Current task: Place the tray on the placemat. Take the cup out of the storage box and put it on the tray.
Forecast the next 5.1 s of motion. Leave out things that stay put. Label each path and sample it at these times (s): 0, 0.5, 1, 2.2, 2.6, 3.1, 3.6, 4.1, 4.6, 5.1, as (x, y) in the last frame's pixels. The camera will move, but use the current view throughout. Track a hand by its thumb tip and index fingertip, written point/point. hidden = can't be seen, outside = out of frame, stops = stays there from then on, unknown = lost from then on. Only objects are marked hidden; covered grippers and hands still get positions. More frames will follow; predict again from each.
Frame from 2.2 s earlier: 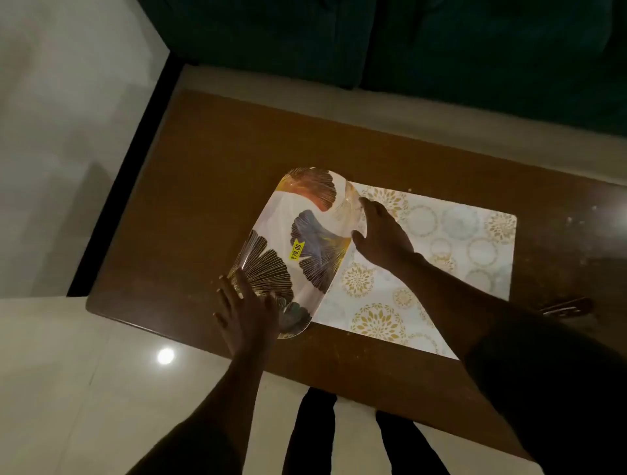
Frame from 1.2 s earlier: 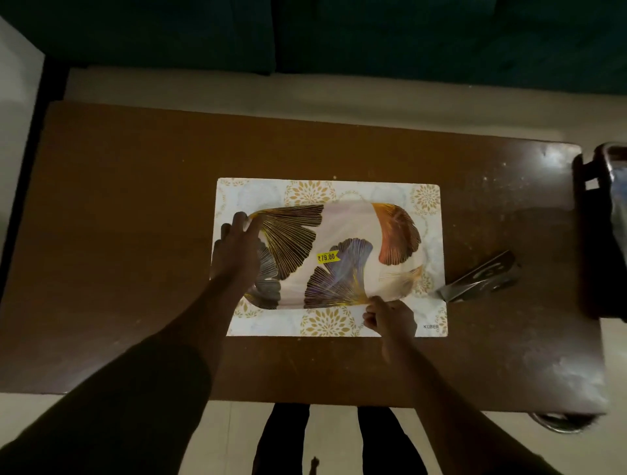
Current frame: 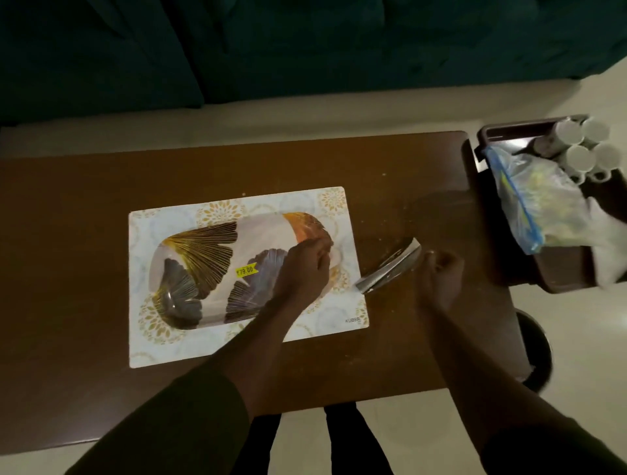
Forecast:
metal napkin holder: (390, 267) (379, 255) (368, 244) stops
white cup: (577, 163) (577, 163) (577, 163) (577, 163) (585, 159) (622, 135) (428, 114) (232, 228) (232, 241) (224, 254)
white cup: (604, 160) (604, 160) (604, 160) (604, 160) (605, 157) outside (471, 94) (273, 198) (263, 232) (267, 239)
left hand: (326, 251)/(333, 242) (374, 260)/(365, 242) (364, 227)/(347, 221) (591, 155)/(586, 131) (596, 170)/(578, 138) outside/(612, 113) (443, 125)/(411, 87) (250, 238)/(215, 207) (253, 249)/(223, 221) (236, 262)/(225, 229)

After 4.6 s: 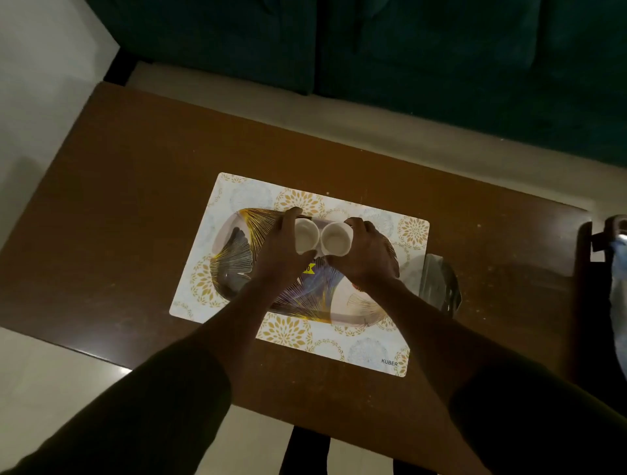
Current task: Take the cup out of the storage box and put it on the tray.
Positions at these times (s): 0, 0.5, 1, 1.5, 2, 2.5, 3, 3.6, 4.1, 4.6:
white cup: (305, 236) (293, 247) (290, 245) (303, 237) stops
left hand: (320, 252)/(302, 214) (300, 257)/(302, 222) (292, 263)/(281, 229) (302, 252)/(302, 216) (300, 253)/(302, 210) (332, 205)/(334, 170) (534, 231)/(537, 184) outside outside outside
right hand: (322, 258)/(346, 223) (341, 262)/(335, 225) (339, 265)/(348, 230) (329, 257)/(341, 225) (333, 261)/(342, 221) (389, 206)/(409, 179) outside outside outside outside

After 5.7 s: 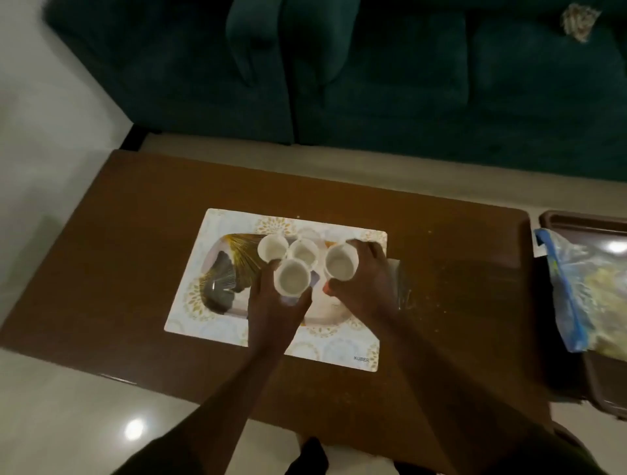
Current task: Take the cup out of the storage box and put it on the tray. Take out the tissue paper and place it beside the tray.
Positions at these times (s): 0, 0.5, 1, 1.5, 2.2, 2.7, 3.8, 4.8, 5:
white cup: (292, 277) (273, 294) (275, 297) (262, 289) (264, 277) stops
white cup: (341, 261) (318, 298) (319, 301) (305, 296) (299, 284) (292, 282) stops
left hand: (316, 285)/(286, 261) (289, 305)/(269, 282) (252, 313)/(281, 280) (273, 305)/(252, 280) (270, 288)/(256, 265) (277, 293)/(241, 251) outside/(626, 267) outside outside
right hand: (331, 282)/(350, 241) (304, 312)/(325, 278) (326, 298)/(320, 279) (314, 307)/(320, 305) (289, 301)/(306, 297) (307, 270)/(337, 258) outside outside outside

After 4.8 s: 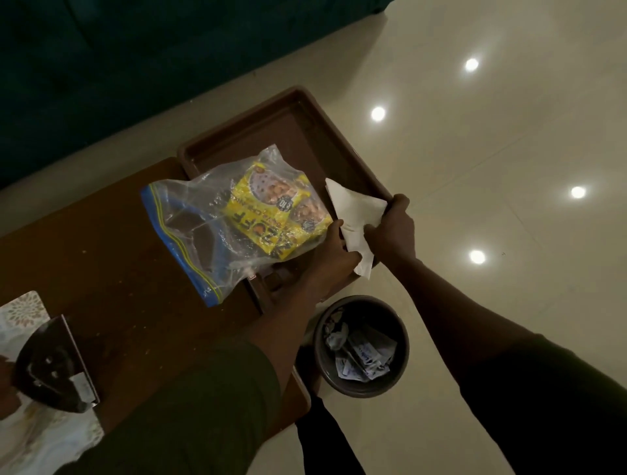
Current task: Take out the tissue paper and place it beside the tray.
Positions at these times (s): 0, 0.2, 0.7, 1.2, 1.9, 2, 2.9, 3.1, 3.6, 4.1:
folded white tissue paper: (355, 217) (362, 215) (256, 219) (90, 286) outside outside outside outside outside outside
left hand: (357, 253)/(344, 220) (340, 227)/(338, 209) (248, 188)/(248, 172) (81, 231)/(74, 233) outside outside outside (4, 335)/(18, 325) (13, 336)/(22, 335) (1, 351)/(32, 340)
right hand: (367, 226)/(388, 203) (372, 219)/(386, 203) (258, 212)/(271, 203) (109, 299)/(129, 268) outside/(21, 334) outside/(36, 330) outside (9, 396)/(14, 370) (15, 398)/(27, 378) (21, 396)/(24, 390)

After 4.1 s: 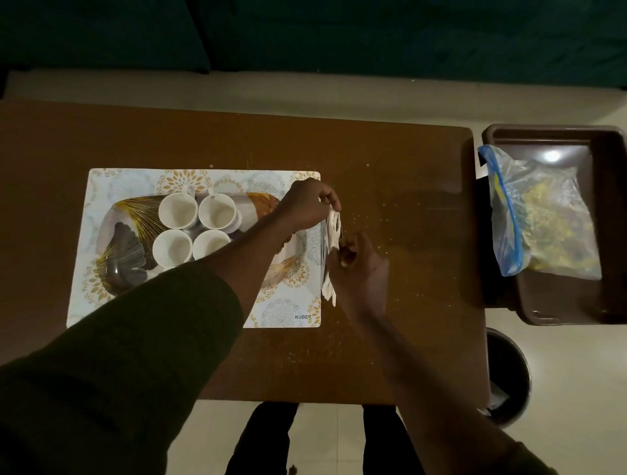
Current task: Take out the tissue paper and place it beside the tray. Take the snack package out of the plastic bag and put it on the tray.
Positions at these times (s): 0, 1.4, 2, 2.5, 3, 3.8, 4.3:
folded white tissue paper: (332, 243) (334, 223) stops
clear zip bag with blue seal: (541, 215) (583, 209) outside (548, 164) (490, 259) (510, 253) (501, 245)
yellow Zoff snack packet: (549, 217) (549, 217) (544, 227) (479, 172) (483, 251) (454, 231) (455, 242)
left hand: (316, 207)/(338, 212) (564, 189)/(557, 205) outside/(623, 141) (503, 133)/(520, 112) (473, 230)/(481, 229) (485, 191)/(504, 195) (475, 189)/(492, 193)
right hand: (337, 250)/(342, 247) (582, 208)/(577, 210) outside (585, 184)/(545, 187) (544, 267)/(567, 267) (458, 219)/(468, 211) (462, 217)/(451, 228)

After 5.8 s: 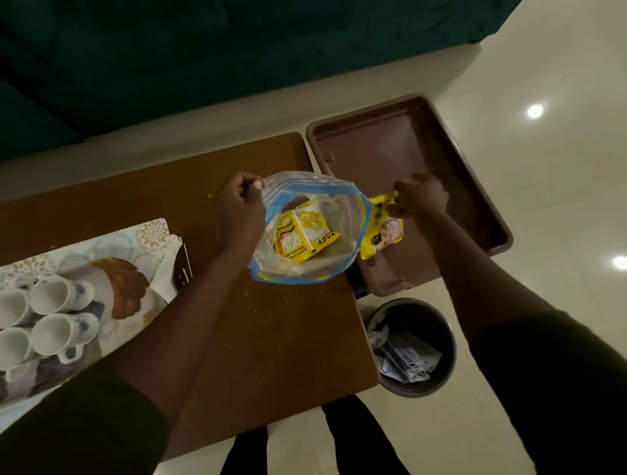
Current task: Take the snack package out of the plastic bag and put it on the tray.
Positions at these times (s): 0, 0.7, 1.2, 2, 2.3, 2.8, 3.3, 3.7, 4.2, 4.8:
clear zip bag with blue seal: (307, 227) (302, 224) (293, 226) (307, 235) (308, 217) (298, 224) (275, 204) (284, 206) (292, 193) (289, 187)
yellow Zoff snack packet: (383, 225) (382, 208) stops
yellow Zoff snack packet: (304, 231) (300, 230) (287, 233) (285, 236) (283, 245) (314, 180) (427, 118) (433, 203) (419, 192) (426, 192)
left hand: (252, 181)/(262, 182) (246, 180)/(254, 179) (258, 174)/(269, 175) (264, 184)/(274, 188) (251, 177)/(262, 178) (242, 180)/(252, 182) (243, 162)/(253, 163) (263, 164)/(271, 164) (280, 156)/(287, 158) (279, 148)/(286, 148)
right hand: (395, 184)/(404, 183) (357, 226)/(358, 224) (303, 208)/(291, 210) (295, 226)/(287, 212) (283, 220)/(263, 209) (351, 149)/(320, 136) (446, 91)/(435, 90) (423, 180)/(421, 175) (409, 212)/(415, 189) (393, 171)/(403, 146)

